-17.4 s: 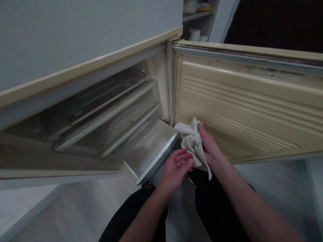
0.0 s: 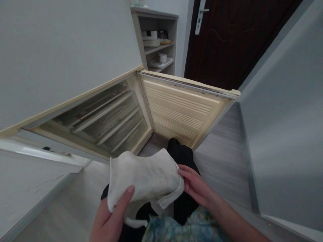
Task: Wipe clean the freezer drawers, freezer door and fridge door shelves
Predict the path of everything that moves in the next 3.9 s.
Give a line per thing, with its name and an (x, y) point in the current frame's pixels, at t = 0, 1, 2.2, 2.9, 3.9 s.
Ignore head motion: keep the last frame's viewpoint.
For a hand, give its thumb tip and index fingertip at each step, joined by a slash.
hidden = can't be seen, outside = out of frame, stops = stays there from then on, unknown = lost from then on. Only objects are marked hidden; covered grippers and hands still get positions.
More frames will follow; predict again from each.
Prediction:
white cleaning cloth: (145, 180) (156, 185) (151, 81) (216, 105) (201, 86)
left hand: (134, 187)/(133, 190) (141, 175)/(143, 175) (158, 90)/(159, 85) (209, 107)/(210, 108) (205, 94)/(212, 89)
right hand: (176, 173)/(175, 166) (168, 179)/(172, 185) (215, 78)/(210, 93) (216, 80)/(213, 96) (223, 72)/(213, 94)

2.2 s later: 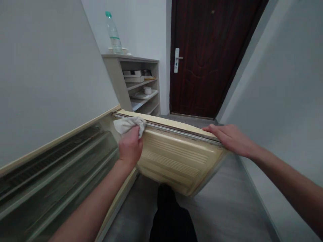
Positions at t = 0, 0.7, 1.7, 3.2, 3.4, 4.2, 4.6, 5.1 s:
white cleaning cloth: (130, 125) (218, 163) (192, 136) (164, 182) (101, 146) (182, 141) (169, 192) (121, 133)
left hand: (139, 135)/(140, 128) (209, 169)/(211, 166) (200, 146)/(206, 139) (156, 168)/(155, 169) (106, 146)/(102, 145) (190, 155)/(195, 151) (151, 176)/(153, 176) (118, 135)/(118, 133)
right hand: (207, 124)/(202, 135) (208, 126)/(206, 138) (215, 120)/(206, 136) (205, 128)/(203, 137) (204, 129)/(202, 136) stops

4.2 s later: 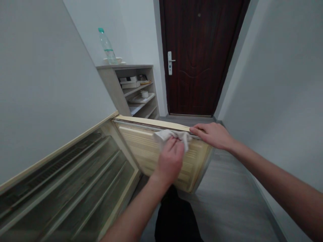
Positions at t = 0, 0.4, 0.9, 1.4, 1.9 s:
white cleaning cloth: (173, 138) (164, 183) (121, 135) (139, 143) (194, 159)
left hand: (180, 150)/(185, 146) (148, 170)/(150, 170) (118, 138)/(119, 136) (146, 145)/(145, 144) (198, 167)/(198, 159)
right hand: (190, 128)/(193, 131) (190, 128)/(194, 132) (190, 127)/(194, 132) (187, 133)/(197, 138) (187, 133)/(198, 137)

